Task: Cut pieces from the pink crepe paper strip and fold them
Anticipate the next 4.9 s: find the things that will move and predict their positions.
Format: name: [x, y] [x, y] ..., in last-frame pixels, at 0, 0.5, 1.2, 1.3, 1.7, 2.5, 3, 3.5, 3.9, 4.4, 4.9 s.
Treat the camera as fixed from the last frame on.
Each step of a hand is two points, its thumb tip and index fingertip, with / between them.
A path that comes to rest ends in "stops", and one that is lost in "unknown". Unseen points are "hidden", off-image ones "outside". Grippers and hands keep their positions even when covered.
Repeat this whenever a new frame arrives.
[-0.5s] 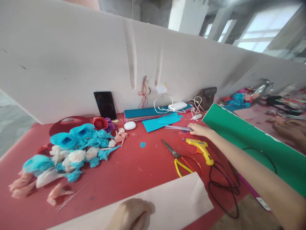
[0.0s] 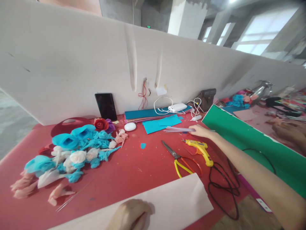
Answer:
bundle of translucent glue sticks: [191, 130] [196, 121] [190, 129] [190, 130] [190, 128] [198, 115] [205, 103] [189, 103] [158, 125] [159, 129] [162, 115]
right hand: [187, 133]/[186, 130] [188, 124]/[189, 122] unknown

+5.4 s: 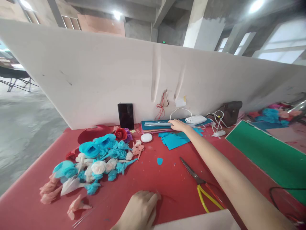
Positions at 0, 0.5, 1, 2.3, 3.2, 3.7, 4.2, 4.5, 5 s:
bundle of translucent glue sticks: [172, 125] [169, 122] [172, 119] [165, 125] [170, 127] stops
long pale pink crepe paper strip: [177, 225] [177, 225] [177, 225] [177, 225] [177, 225] [177, 225] [177, 225] [177, 225] outside
left hand: [152, 205]/[159, 206] [151, 208]/[159, 208] [150, 210]/[158, 209] [152, 208]/[159, 208] [179, 198]/[188, 180] [190, 219]/[197, 188] [165, 177]/[162, 181] [127, 227]/[149, 204] outside
right hand: [169, 127]/[169, 123] [167, 126]/[167, 122] [169, 122]/[169, 118] [160, 129]/[159, 123] [164, 195]/[142, 195] [195, 186]/[174, 176] [219, 208]/[194, 219] outside outside

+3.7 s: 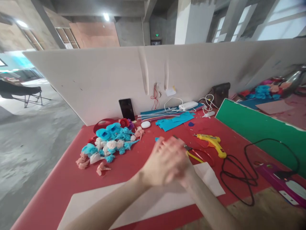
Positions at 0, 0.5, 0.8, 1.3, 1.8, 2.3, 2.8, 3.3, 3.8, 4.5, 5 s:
long pale pink crepe paper strip: [151, 201] [151, 201] [151, 201] [149, 192] [143, 196] [143, 196] [143, 196] [143, 196] [143, 196] [143, 196] [126, 197]
thin red strip scrap: hidden hidden [158, 159] [158, 159] [158, 159] [158, 159] [158, 159] [157, 159] [155, 143] stops
left hand: [171, 161]/[177, 145] [157, 144]/[157, 150] [133, 171]/[147, 160] [134, 201]/[143, 189] [134, 205]/[144, 193] [134, 205]/[144, 194] [133, 205]/[144, 193] [134, 205]/[144, 193] [129, 200]/[139, 197] [129, 202]/[138, 197] [124, 189]/[134, 178]
right hand: [174, 143]/[161, 139] [186, 150]/[170, 157] [200, 184]/[192, 179] [180, 196]/[171, 198] [157, 197]/[157, 202] [167, 152]/[168, 158] [157, 140]/[159, 140] [163, 152]/[158, 154] [153, 157]/[151, 158] [159, 145]/[160, 148] [170, 148]/[167, 134]

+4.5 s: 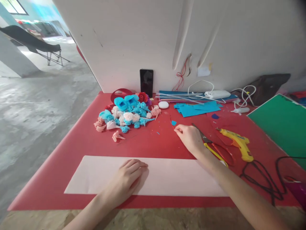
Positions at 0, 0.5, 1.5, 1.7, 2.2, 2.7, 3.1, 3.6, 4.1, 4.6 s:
long pale pink crepe paper strip: [151, 176] [142, 170] [145, 169] [145, 169] [145, 169] [146, 167] [144, 169] [143, 167] [137, 163] [137, 164]
left hand: [141, 172]/[149, 171] [138, 161]/[149, 154] [189, 130]/[191, 119] [195, 147]/[198, 138] [155, 155]/[172, 151] [133, 186]/[155, 177] [138, 181]/[154, 176] [141, 154]/[143, 158] [163, 155]/[166, 151] [164, 159]/[172, 164]
right hand: [176, 129]/[177, 132] [191, 135]/[190, 119] [199, 127]/[179, 124] [203, 126]/[182, 124] [205, 174]/[195, 168] [211, 178]/[195, 171] [201, 163]/[193, 166] [202, 161]/[197, 158] [190, 155]/[188, 155] [216, 154]/[212, 144]

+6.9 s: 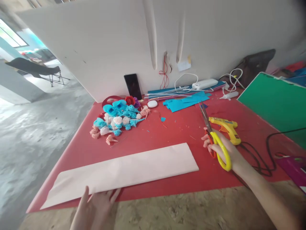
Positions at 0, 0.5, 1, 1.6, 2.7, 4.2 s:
long pale pink crepe paper strip: [123, 171] [126, 171] [121, 155] [122, 152] [117, 157] [118, 155]
scissors with yellow and red handles: [209, 129] [204, 139] [203, 146] [202, 154] [194, 150] [194, 151]
left hand: [121, 199]/[125, 177] [158, 168]/[163, 166] [158, 154]/[162, 146] [169, 154]/[168, 153] [169, 145]/[167, 145] [171, 152]/[182, 146]
right hand: [208, 144]/[204, 131] [199, 144]/[199, 139] unknown

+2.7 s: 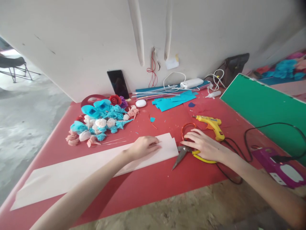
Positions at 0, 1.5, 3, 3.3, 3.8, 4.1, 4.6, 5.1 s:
scissors with yellow and red handles: [184, 149] [184, 151] [184, 151] [185, 153] [187, 156] [182, 154] [178, 154] [182, 160]
left hand: [159, 146]/[157, 147] [162, 155]/[172, 147] stops
right hand: [196, 146]/[182, 144] [193, 146]/[181, 146] [194, 148]/[181, 145] [198, 150]/[188, 149] [197, 153]/[184, 146] [193, 151]/[180, 145] [190, 150]/[177, 149] [191, 157]/[181, 150]

